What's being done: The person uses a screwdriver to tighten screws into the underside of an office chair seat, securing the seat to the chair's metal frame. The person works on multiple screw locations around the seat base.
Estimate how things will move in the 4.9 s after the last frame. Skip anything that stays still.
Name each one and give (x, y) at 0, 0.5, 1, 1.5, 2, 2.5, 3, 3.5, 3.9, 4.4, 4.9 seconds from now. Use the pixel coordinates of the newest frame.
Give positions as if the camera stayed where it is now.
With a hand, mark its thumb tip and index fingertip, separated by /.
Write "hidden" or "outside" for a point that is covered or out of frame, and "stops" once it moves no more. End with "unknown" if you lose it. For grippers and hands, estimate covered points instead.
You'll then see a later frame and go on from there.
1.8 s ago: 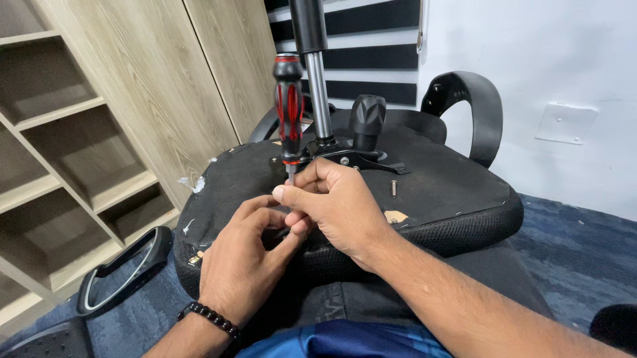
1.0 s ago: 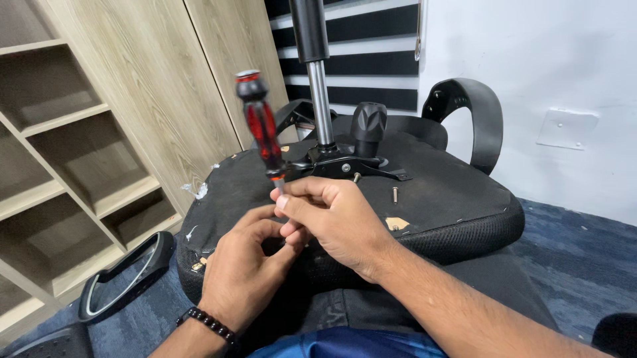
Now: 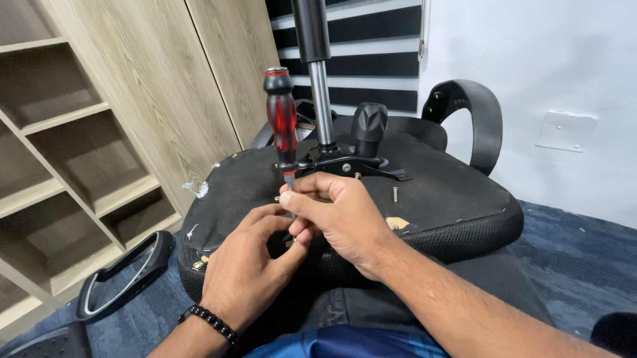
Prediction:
red and black screwdriver: (286, 149) (299, 149) (303, 147) (306, 143) (295, 148) (297, 148) (292, 147) (292, 149) (294, 151) (298, 150) (301, 151)
left hand: (305, 239)/(294, 225) (306, 240)/(296, 232) (305, 238)/(295, 234) (307, 236)/(299, 228) (315, 231)/(292, 235) (313, 231)/(297, 227) (316, 233)/(300, 231) (311, 232)/(308, 233) (312, 234)/(292, 229) (312, 237)/(299, 227) (310, 241)/(300, 235)
right hand: (287, 196)/(282, 194) (297, 190)/(281, 188) (292, 190)/(295, 194) (301, 187)/(287, 185) (297, 191)/(290, 191) (298, 194)/(293, 189) (294, 194)/(291, 196) (297, 195)/(284, 189) (292, 197)/(293, 200) stops

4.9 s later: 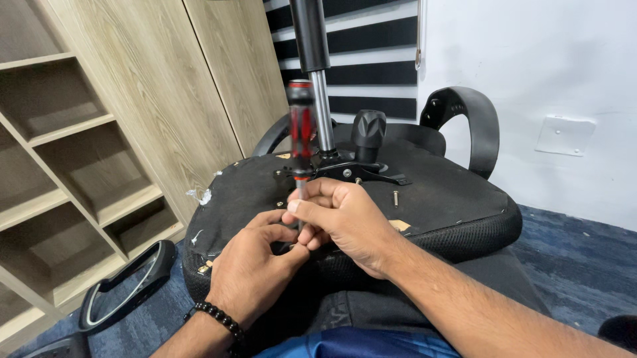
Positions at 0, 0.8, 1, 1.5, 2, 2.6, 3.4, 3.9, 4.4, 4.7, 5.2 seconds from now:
red and black screwdriver: (301, 159) (317, 158) (311, 156) (288, 160) (290, 159) (292, 159) (309, 160) (297, 160) (303, 161) stops
left hand: (310, 247)/(301, 242) (314, 244)/(300, 235) (314, 240)/(297, 234) (307, 234)/(300, 237) (309, 237)/(298, 236) stops
right hand: (296, 203)/(290, 204) (302, 202)/(290, 201) (298, 204)/(287, 202) (290, 205)/(277, 206) (286, 204)/(285, 210) (296, 203)/(286, 203) (305, 194)/(290, 194) (294, 198)/(293, 203) (291, 200)/(294, 202) (299, 191)/(286, 201) (293, 198)/(299, 205)

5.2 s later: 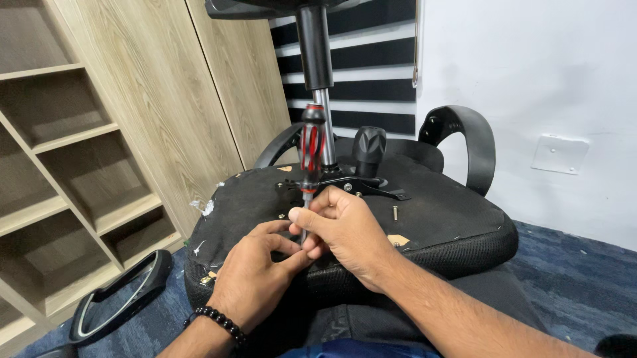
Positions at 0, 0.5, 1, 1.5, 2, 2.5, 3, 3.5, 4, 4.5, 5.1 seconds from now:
red and black screwdriver: (310, 175) (308, 174) (287, 176) (296, 176) (304, 176) (310, 175) (307, 178) (311, 179) (302, 178) stops
right hand: (297, 210)/(302, 217) (297, 208)/(293, 223) (298, 211)/(288, 215) (294, 214)/(294, 216) (304, 211)/(292, 216) (305, 209)/(294, 211) (295, 215)/(305, 222) (304, 220)/(289, 217) (292, 220)/(298, 220) (302, 215)/(291, 216) (296, 219)/(304, 222)

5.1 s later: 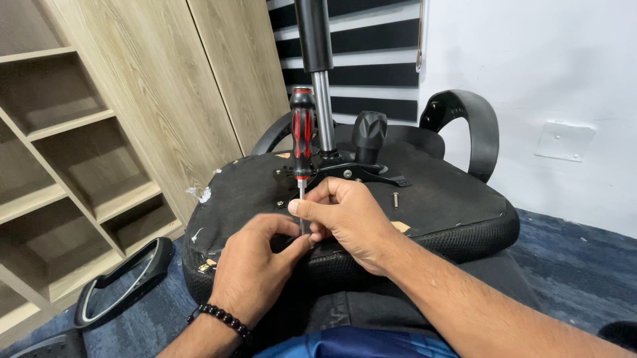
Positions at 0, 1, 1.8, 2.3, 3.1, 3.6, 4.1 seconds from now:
red and black screwdriver: (303, 162) (296, 162) (303, 164) (297, 161) (294, 163) (287, 163) (296, 165)
right hand: (295, 205)/(303, 208) (297, 203)/(293, 205) (295, 204)/(301, 208) (301, 201)/(286, 197) (294, 203)/(291, 214) (292, 207)/(289, 207) (300, 205)/(285, 208)

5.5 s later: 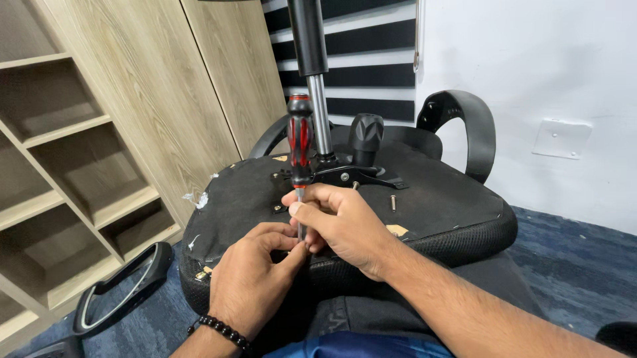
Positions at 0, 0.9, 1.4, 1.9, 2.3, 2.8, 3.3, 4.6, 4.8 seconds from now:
red and black screwdriver: (301, 169) (289, 169) (291, 171) (280, 170) (296, 168) (288, 170) (294, 168) (296, 169) (287, 169)
left hand: (308, 246)/(298, 243) (307, 245)/(299, 244) (309, 237)/(298, 236) (296, 237)/(295, 235) (304, 239)/(295, 234) (306, 246)/(297, 241) (307, 245)/(304, 239) (305, 240)/(293, 240) (302, 241)/(297, 239)
right hand: (297, 208)/(288, 207) (290, 213)/(288, 218) (287, 218)/(298, 220) (295, 210)/(284, 206) (299, 205)/(287, 204) (296, 209)/(284, 209) (293, 204)/(288, 209) (294, 205)/(278, 207) (292, 207)/(280, 211)

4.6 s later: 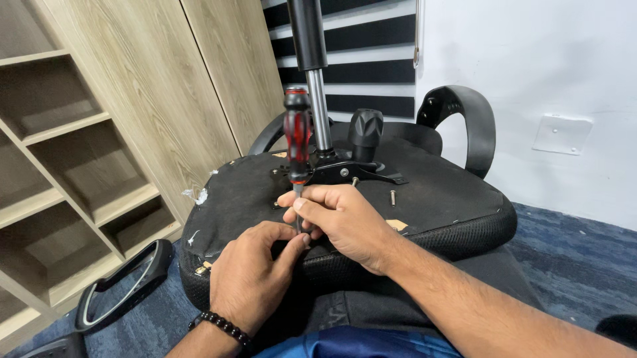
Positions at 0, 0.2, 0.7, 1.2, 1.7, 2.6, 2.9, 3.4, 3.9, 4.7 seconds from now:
red and black screwdriver: (298, 165) (289, 165) (295, 163) (296, 165) (299, 165) (271, 163) (281, 157) (336, 129) (401, 155) (364, 155)
left hand: (307, 236)/(295, 236) (304, 237)/(299, 235) (307, 240)/(301, 234) (308, 233)/(297, 227) (305, 232)/(299, 224) (306, 245)/(293, 242) (308, 243)/(296, 237) (314, 246)/(311, 237) (366, 258)/(368, 222) (337, 223)/(330, 212)
right hand: (296, 201)/(280, 203) (294, 204)/(281, 208) (290, 205)/(293, 212) (288, 207)/(296, 212) (295, 114)/(282, 136) (234, 127)/(255, 173) (265, 117)/(264, 168) (322, 107)/(311, 139) (391, 121)/(381, 141) (341, 143)/(345, 154)

